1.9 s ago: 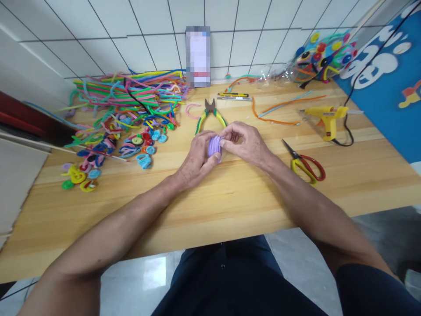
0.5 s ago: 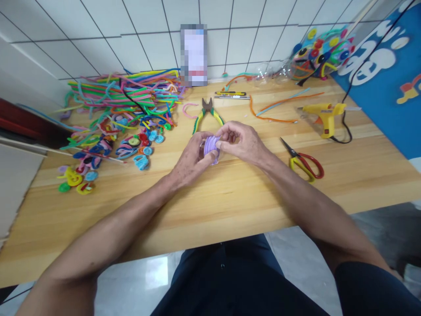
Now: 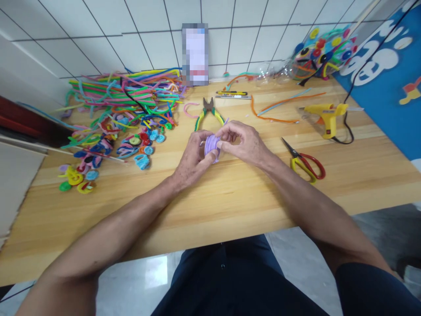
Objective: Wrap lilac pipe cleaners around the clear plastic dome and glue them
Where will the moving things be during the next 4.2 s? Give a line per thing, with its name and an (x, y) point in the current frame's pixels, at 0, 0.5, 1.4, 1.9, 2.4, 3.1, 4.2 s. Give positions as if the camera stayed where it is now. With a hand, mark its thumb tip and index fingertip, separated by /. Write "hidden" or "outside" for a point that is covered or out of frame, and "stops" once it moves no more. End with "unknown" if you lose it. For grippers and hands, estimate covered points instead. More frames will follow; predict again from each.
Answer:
yellow hot glue gun: (327, 112) (327, 112) (327, 112) (329, 109) (331, 106) (275, 125) (248, 143)
right hand: (219, 144)/(216, 139) (220, 141)/(218, 139) (234, 138)/(233, 127) unknown

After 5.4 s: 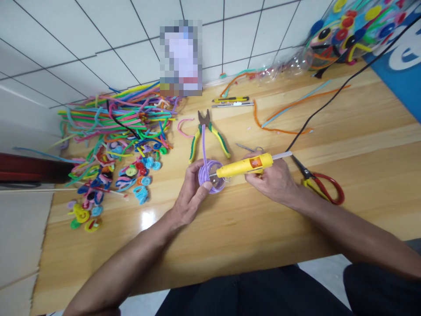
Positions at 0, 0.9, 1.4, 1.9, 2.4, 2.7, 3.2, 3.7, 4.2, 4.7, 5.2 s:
yellow hot glue gun: (248, 166) (248, 165) (248, 165) (249, 168) (326, 115) (351, 109) (342, 115) stops
left hand: (208, 185)/(206, 163) (208, 184)/(206, 163) (208, 185)/(206, 163) (208, 185)/(205, 163) (209, 184)/(205, 164) (210, 183)/(205, 163) (213, 181)/(210, 164) (221, 182)/(220, 165) (220, 185)/(219, 167) stops
right hand: (250, 169)/(240, 162) (252, 168)/(242, 161) (251, 169)/(241, 163) (252, 170)/(240, 164) (294, 129)/(292, 136) (339, 118)/(342, 118) (330, 144)/(343, 136) (216, 166)/(219, 156) (212, 170)/(223, 164) (216, 168)/(224, 163) (216, 169)/(226, 165)

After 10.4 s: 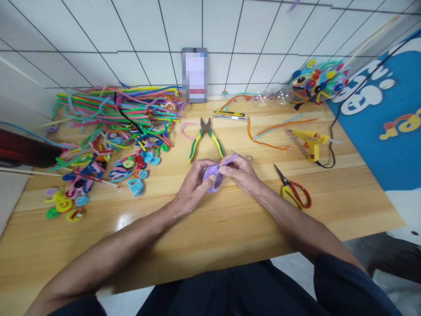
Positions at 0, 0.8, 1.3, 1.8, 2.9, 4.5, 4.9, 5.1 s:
yellow hot glue gun: (312, 139) (312, 139) (312, 139) (312, 139) (312, 139) (312, 137) (298, 131) (258, 151)
left hand: (214, 176)/(214, 166) (198, 162)/(201, 167) (216, 177)/(216, 163) (216, 179)/(214, 162) (215, 180)/(216, 167) (214, 177)/(213, 165) (209, 171)/(205, 159) (207, 169)/(202, 158)
right hand: (218, 169)/(220, 168) (215, 170)/(220, 169) (216, 170)/(220, 168) (218, 168)/(222, 167) (216, 170)/(222, 169) (298, 148)/(312, 143) (273, 144)/(279, 141) (245, 158)/(254, 157)

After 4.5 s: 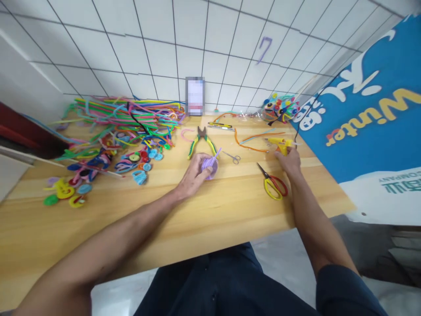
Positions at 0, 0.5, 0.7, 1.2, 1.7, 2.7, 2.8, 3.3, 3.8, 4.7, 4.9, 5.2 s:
yellow hot glue gun: (282, 144) (273, 135) (247, 146) (234, 154) stops
left hand: (210, 168)/(210, 159) (207, 162)/(203, 155) (205, 161)/(200, 154) (207, 163)/(202, 156) (206, 164)/(201, 156) (209, 164)/(203, 156) stops
right hand: (274, 153)/(283, 149) (254, 146)/(259, 144) (235, 153)/(241, 153) (229, 161)/(232, 159) (230, 163)/(231, 161) (233, 163)/(231, 161) stops

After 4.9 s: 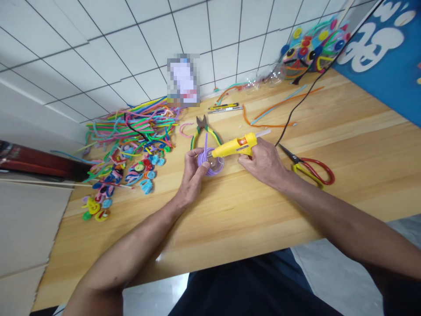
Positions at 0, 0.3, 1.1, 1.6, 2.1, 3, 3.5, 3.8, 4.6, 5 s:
yellow hot glue gun: (237, 145) (238, 144) (239, 145) (242, 141) (316, 95) (298, 113) stops
left hand: (208, 161)/(203, 152) (207, 161)/(203, 152) (208, 161)/(203, 152) (209, 162)/(204, 152) (210, 163)/(207, 151) (213, 166)/(213, 155) stops
right hand: (245, 154)/(241, 151) (246, 153)/(240, 150) (245, 154)/(241, 151) (247, 151)/(243, 147) (306, 107)/(312, 105) (211, 151)/(216, 145) (207, 154)/(218, 152) (209, 155)/(220, 153) (206, 155)/(220, 154) (206, 156)/(220, 154)

